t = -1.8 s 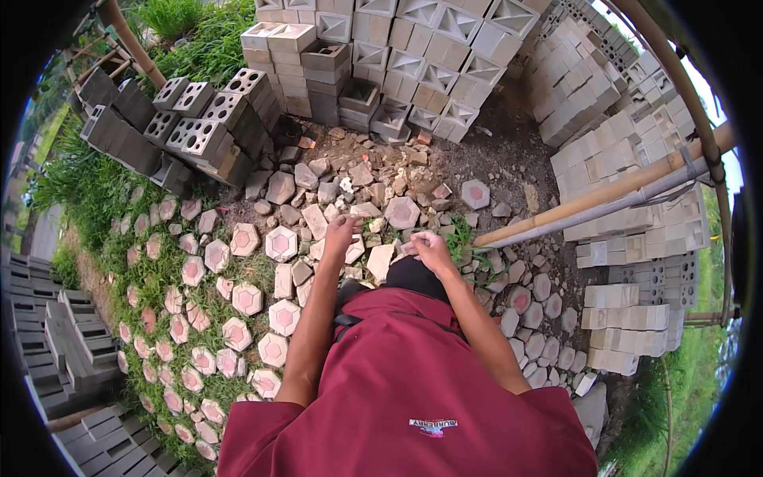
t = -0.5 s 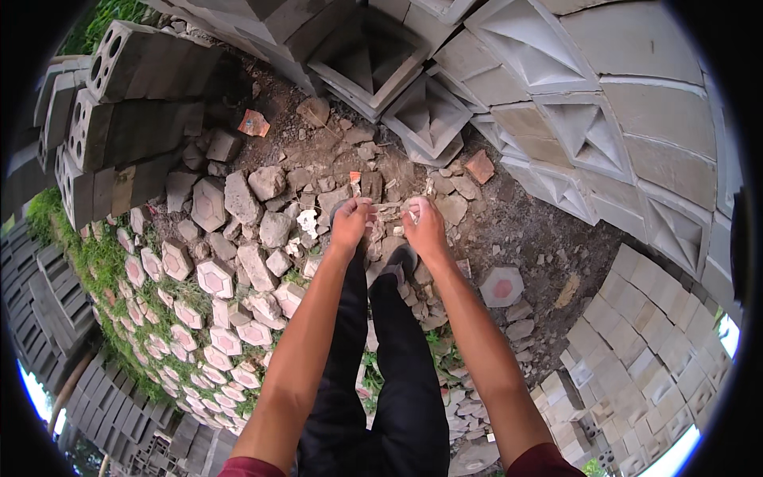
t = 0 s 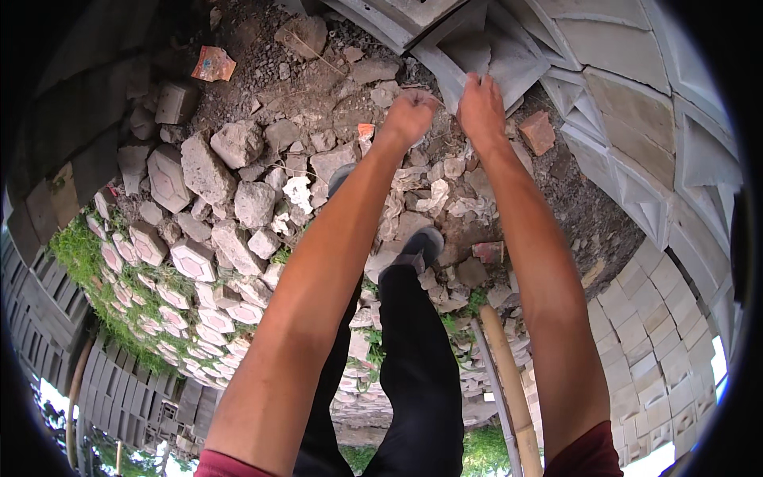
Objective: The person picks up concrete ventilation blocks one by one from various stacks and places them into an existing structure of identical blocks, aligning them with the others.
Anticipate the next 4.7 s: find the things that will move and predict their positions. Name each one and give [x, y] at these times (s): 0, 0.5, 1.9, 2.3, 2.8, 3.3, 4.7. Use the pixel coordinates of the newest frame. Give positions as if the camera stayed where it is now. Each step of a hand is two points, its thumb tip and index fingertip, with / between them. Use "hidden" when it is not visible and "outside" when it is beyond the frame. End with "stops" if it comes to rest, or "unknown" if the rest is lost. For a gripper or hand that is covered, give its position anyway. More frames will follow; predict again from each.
light gray concrete ventilation block: [483, 57] [486, 53] [313, 474] outside outside outside [205, 472]
left hand: [432, 99]/[431, 100] [411, 118]/[412, 118] [277, 441]/[295, 435] [239, 463]/[238, 462] outside outside [218, 472]/[213, 463]
right hand: [467, 94]/[475, 76] [471, 78]/[475, 70] [311, 474]/[316, 440] outside/[206, 464] outside outside [193, 471]/[193, 464]

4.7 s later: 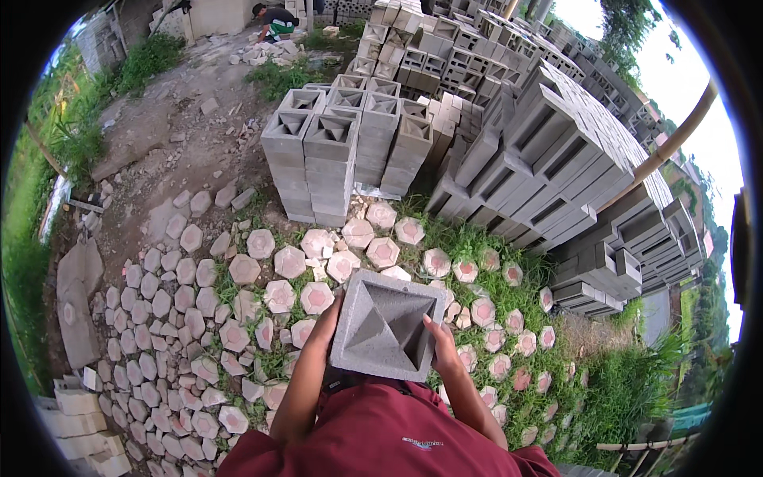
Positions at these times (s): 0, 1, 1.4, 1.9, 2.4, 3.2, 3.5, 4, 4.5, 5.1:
light gray concrete ventilation block: [387, 327] [440, 154] [426, 127] [394, 92] [369, 89] [347, 103] [341, 104] stops
left hand: [340, 291]/[358, 297] [416, 134]/[412, 155] [402, 112]/[400, 131] [364, 79]/[369, 92] [353, 105]/[340, 116] [359, 121]/[342, 117] [357, 122]/[340, 119] [357, 124]/[338, 123] [357, 126]/[338, 122] [363, 163]/[355, 170]
right hand: [430, 320]/[422, 315] [462, 173]/[451, 172] [448, 145]/[439, 151] [419, 111]/[414, 114] [388, 102]/[388, 106] [361, 119]/[360, 124] [355, 120]/[355, 123] [353, 123]/[353, 128] [353, 117]/[360, 127] [344, 128]/[347, 132]

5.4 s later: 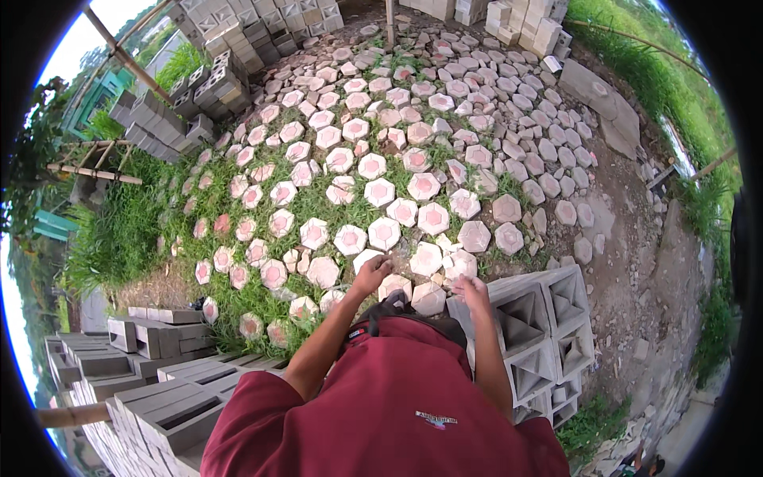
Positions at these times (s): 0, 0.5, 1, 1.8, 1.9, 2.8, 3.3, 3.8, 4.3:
left hand: [389, 261]/[393, 259] [331, 264]/[337, 263] [350, 187]/[356, 190] [332, 100]/[338, 103] [327, 93]/[333, 96] [274, 59]/[280, 62] [262, 40]/[266, 41] stops
right hand: [462, 276]/[459, 280] [381, 249]/[384, 252] [396, 171]/[399, 176] [366, 94]/[368, 100] [361, 87]/[363, 92] [300, 44]/[302, 48] [280, 30]/[282, 34] [281, 27]/[283, 30] [273, 36]/[274, 39]

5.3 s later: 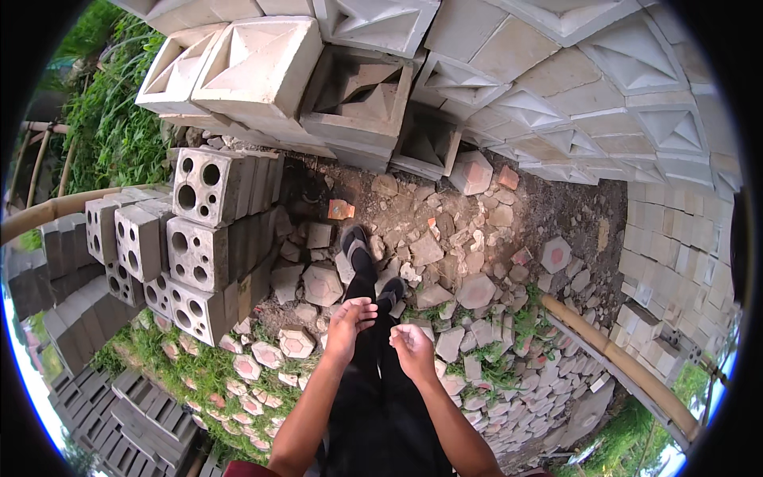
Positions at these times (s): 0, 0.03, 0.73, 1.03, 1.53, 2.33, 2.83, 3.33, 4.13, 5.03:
dark gray concrete ventilation block: [359, 95] [359, 95] [359, 95] [365, 97] [368, 100] [365, 249] [348, 364] [339, 459] outside outside
left hand: [359, 304]/[369, 302] [359, 299]/[369, 297] [320, 130]/[329, 154] [337, 114]/[342, 135] [348, 120]/[344, 135] [324, 318]/[349, 297] [347, 378]/[357, 360] [357, 475]/[352, 461] outside outside
right hand: [395, 332]/[396, 331] [396, 325]/[397, 323] [401, 114]/[429, 103] [407, 90]/[436, 85] [405, 96]/[412, 91] [402, 228]/[397, 203] [343, 351]/[318, 330] [294, 443]/[307, 436] outside outside

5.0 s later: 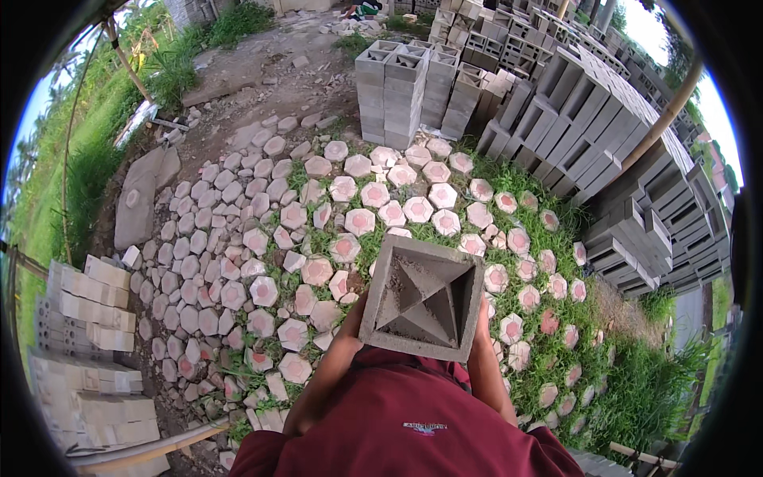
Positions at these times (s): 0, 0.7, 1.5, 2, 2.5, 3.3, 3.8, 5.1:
dark gray concrete ventilation block: [422, 298] [339, 170] [317, 106] [358, 97] [399, 80] [456, 76] [456, 88] [423, 158]
left hand: [369, 288]/[388, 288] [301, 196]/[314, 193] [287, 119]/[298, 125] [337, 91]/[344, 99] [385, 67]/[391, 78] [437, 66]/[444, 73] [434, 89]/[441, 96] [411, 169]/[415, 172]
right hand: [482, 285]/[458, 281] [380, 142]/[365, 154] [355, 93]/[340, 103] [395, 102]/[384, 106] [431, 91]/[426, 94] [483, 82]/[477, 87] [469, 82]/[463, 89] [421, 144]/[422, 154]

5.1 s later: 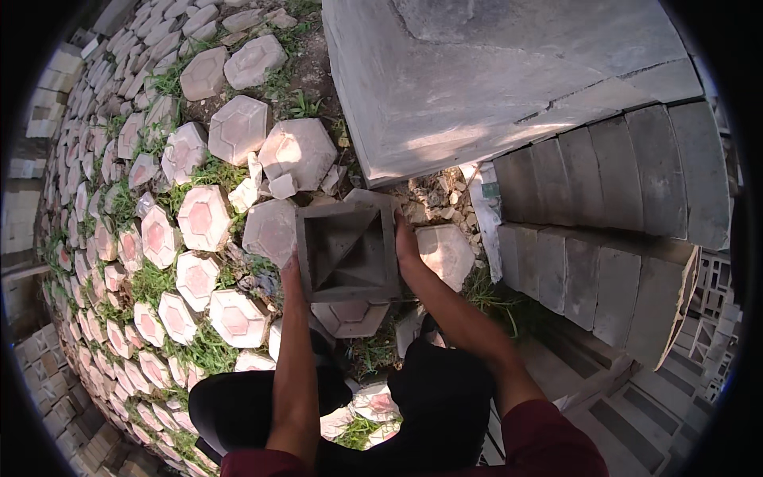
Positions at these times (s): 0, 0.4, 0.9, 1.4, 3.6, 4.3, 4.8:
dark gray concrete ventilation block: [348, 250] [340, 233] [335, 246] [335, 246] [335, 246] hidden hidden
pinkish hexagonal paving stone: [441, 256] [441, 256] [434, 257] [433, 264] [206, 299] [217, 374] [223, 376]
left hand: [291, 248]/[307, 251] [287, 233]/[299, 229] [276, 207]/[273, 198] [435, 232]/[435, 222] [167, 268]/[182, 277] [185, 382]/[199, 377] [209, 391]/[214, 389]
right hand: [397, 209]/[386, 222] [386, 202]/[383, 215] [410, 217]/[418, 207] [435, 231]/[446, 221] [177, 263]/[201, 236] [186, 376]/[191, 350] [201, 376]/[202, 360]

